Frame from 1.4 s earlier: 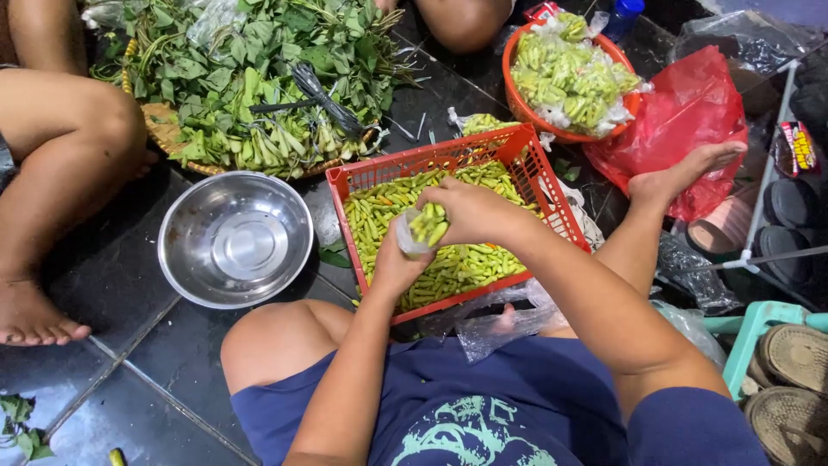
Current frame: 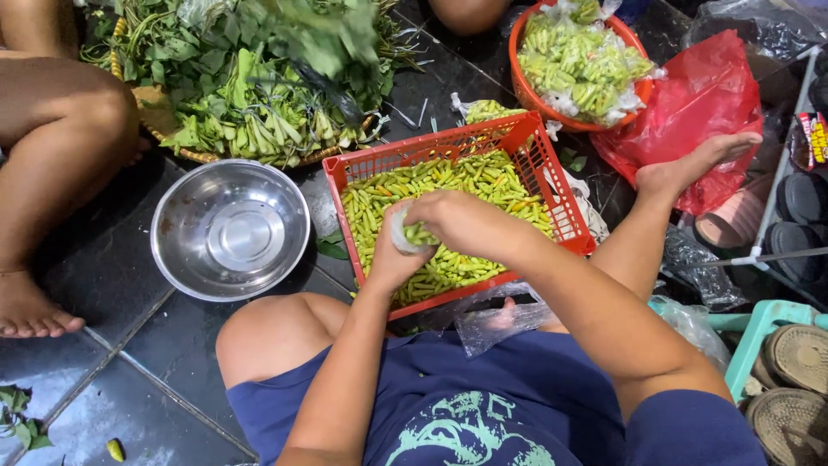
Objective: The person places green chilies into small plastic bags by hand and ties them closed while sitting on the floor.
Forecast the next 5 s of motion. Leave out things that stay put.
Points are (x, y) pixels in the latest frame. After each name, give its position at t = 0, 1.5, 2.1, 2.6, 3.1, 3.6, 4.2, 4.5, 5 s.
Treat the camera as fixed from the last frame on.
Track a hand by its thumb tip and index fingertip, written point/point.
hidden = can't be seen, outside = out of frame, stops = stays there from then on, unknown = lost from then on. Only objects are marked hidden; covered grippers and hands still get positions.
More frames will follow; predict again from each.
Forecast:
small clear plastic bag: (408, 233) (404, 229) (412, 229) (413, 239) (410, 235) (413, 235) (420, 234) stops
left hand: (437, 243)/(412, 203) (417, 227)/(409, 206) (424, 233)/(410, 209) (408, 239)/(397, 218) (402, 228)/(397, 210) (401, 237)/(398, 220) (400, 230)/(394, 216) (306, 249)/(304, 255) (310, 269)/(308, 264)
right hand: (429, 221)/(409, 223) (430, 230)/(426, 209) (438, 230)/(436, 213) (441, 229)/(434, 216) (423, 228)/(426, 195) (428, 225)/(425, 212) (439, 222)/(435, 208) (441, 229)/(439, 217) (443, 231)/(441, 219)

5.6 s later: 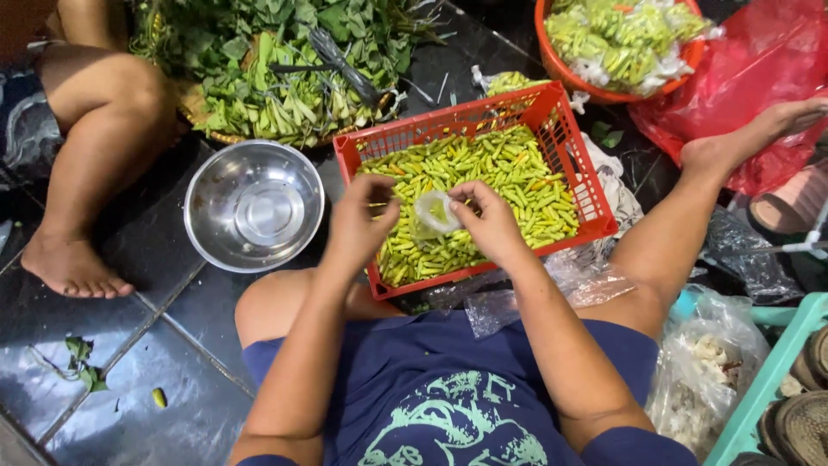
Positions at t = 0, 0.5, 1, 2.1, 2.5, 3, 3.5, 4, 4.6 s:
small clear plastic bag: (436, 214) (436, 217) (433, 227) (428, 225) (432, 231) (425, 211) (439, 217) (438, 210) (441, 208)
left hand: (394, 205)/(390, 182) (421, 210)/(416, 205) (417, 221)/(416, 214) (424, 226)/(422, 220) (442, 258)/(426, 194) (440, 238)/(424, 206) stops
right hand: (453, 206)/(451, 195) (455, 199)/(453, 189) (445, 205)/(447, 198) (438, 231)/(429, 227) (459, 238)/(448, 209) (466, 164)/(452, 153) (447, 263)/(460, 216) (467, 248)/(470, 224) (469, 186)/(463, 167)

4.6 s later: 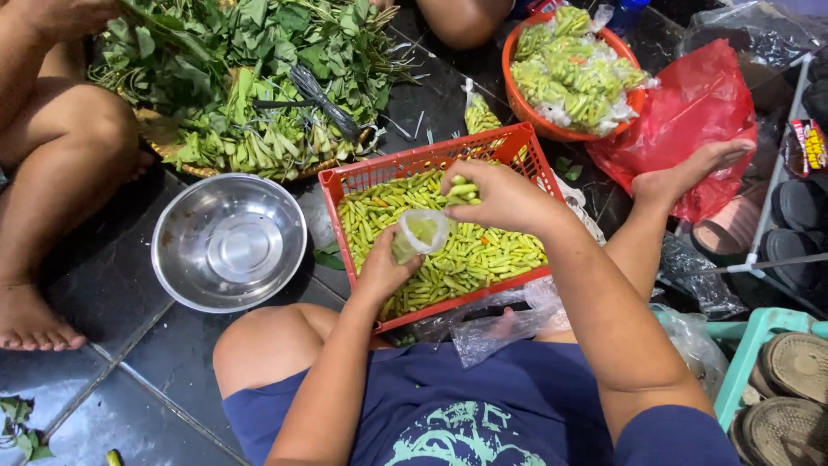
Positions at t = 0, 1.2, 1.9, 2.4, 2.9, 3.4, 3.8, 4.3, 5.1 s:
small clear plastic bag: (419, 234) (419, 235) (421, 241) (411, 244) (405, 250) (400, 247) (405, 248) (410, 256) (457, 234)
handful of green chilies: (463, 192) (460, 191) (458, 208) (456, 218) (411, 241) (400, 238) (405, 245) hidden hidden
left hand: (423, 262)/(403, 230) (417, 257)/(407, 229) (422, 250)/(412, 224) (400, 235)/(399, 232) (393, 233)/(394, 230) (382, 229)/(386, 227) (388, 238)/(387, 230) (404, 244)/(399, 237) (425, 276)/(419, 245)
right hand: (455, 214)/(448, 196) (442, 202)/(440, 191) (437, 235)/(438, 234) (440, 227)/(439, 216) (422, 255)/(402, 236) (429, 232)/(410, 218) (428, 237)/(424, 225) (401, 288)/(400, 223) (505, 206)/(531, 144)

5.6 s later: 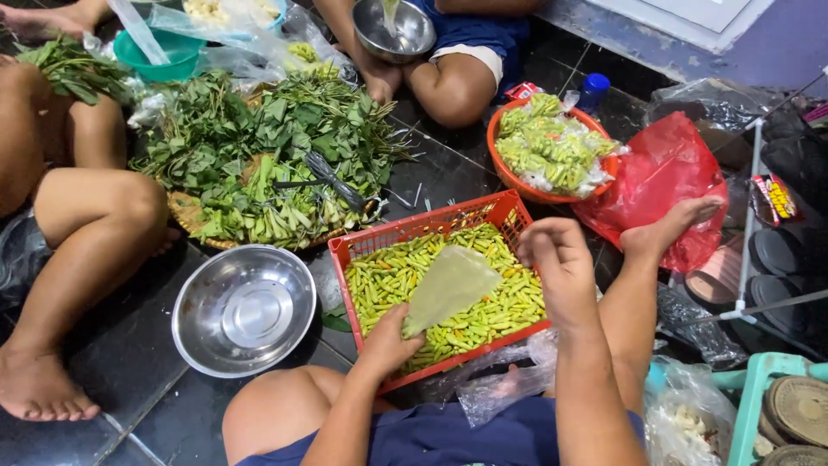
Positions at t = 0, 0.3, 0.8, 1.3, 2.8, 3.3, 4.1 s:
small clear plastic bag: (446, 290) (457, 288) (453, 307) (386, 279) (422, 334) (426, 327) (424, 328)
left hand: (423, 342)/(413, 312) (427, 343)/(422, 308) (409, 304)/(445, 310) (391, 304)/(391, 320) (417, 328)/(398, 278) (418, 313)/(418, 292) (423, 316)/(424, 318)
right hand: (538, 234)/(532, 228) (418, 319)/(406, 307) (413, 311)/(409, 297) (438, 322)/(427, 328) (422, 326)/(417, 289) (423, 309)/(426, 305) (423, 336)/(424, 310)

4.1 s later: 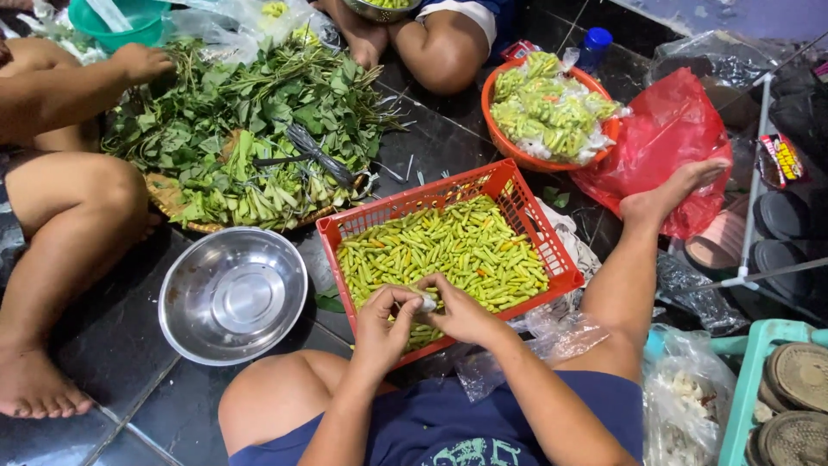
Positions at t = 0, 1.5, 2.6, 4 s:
small clear plastic bag: hidden (464, 342) (423, 266) (434, 293)
spare clear plastic bags: (530, 353) (499, 337) (386, 152) (386, 152)
left hand: (421, 300)/(421, 302) (400, 294)/(403, 288) (438, 324)/(436, 308) (419, 316)/(413, 303)
right hand: (422, 319)/(422, 291) (491, 343)/(490, 342) (462, 294)/(456, 286) (424, 321)/(430, 283)

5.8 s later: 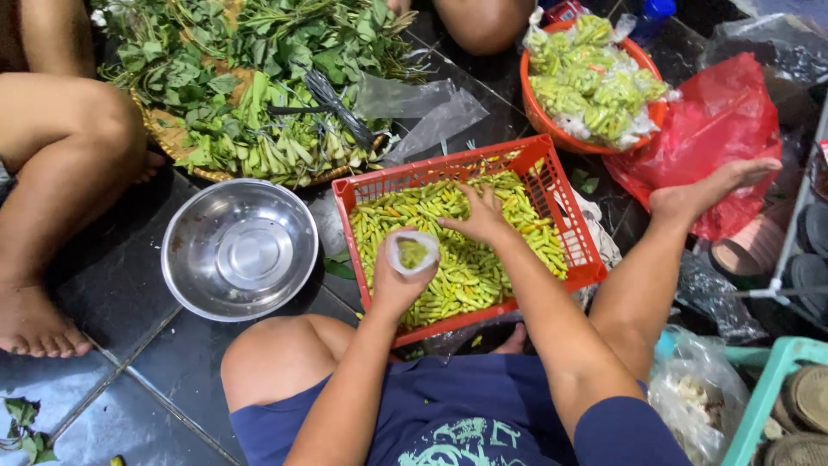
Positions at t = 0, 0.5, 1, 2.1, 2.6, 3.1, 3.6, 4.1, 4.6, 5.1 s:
small clear plastic bag: (411, 254) (418, 257) (415, 251) (419, 251) (420, 256) (419, 255) (419, 260) (413, 261) (429, 254) (421, 254)
handful of green chilies: hidden hidden hidden (433, 242) (425, 240) (417, 253) (415, 257) hidden hidden hidden
right hand: (434, 219)/(458, 184) (423, 221)/(445, 198) (421, 248)/(426, 228) (441, 263)/(423, 234) (401, 230)/(413, 222) (434, 249)/(424, 251) (426, 258)/(410, 241) (399, 256)/(392, 233) (454, 268)/(465, 238) (437, 292)/(444, 252)

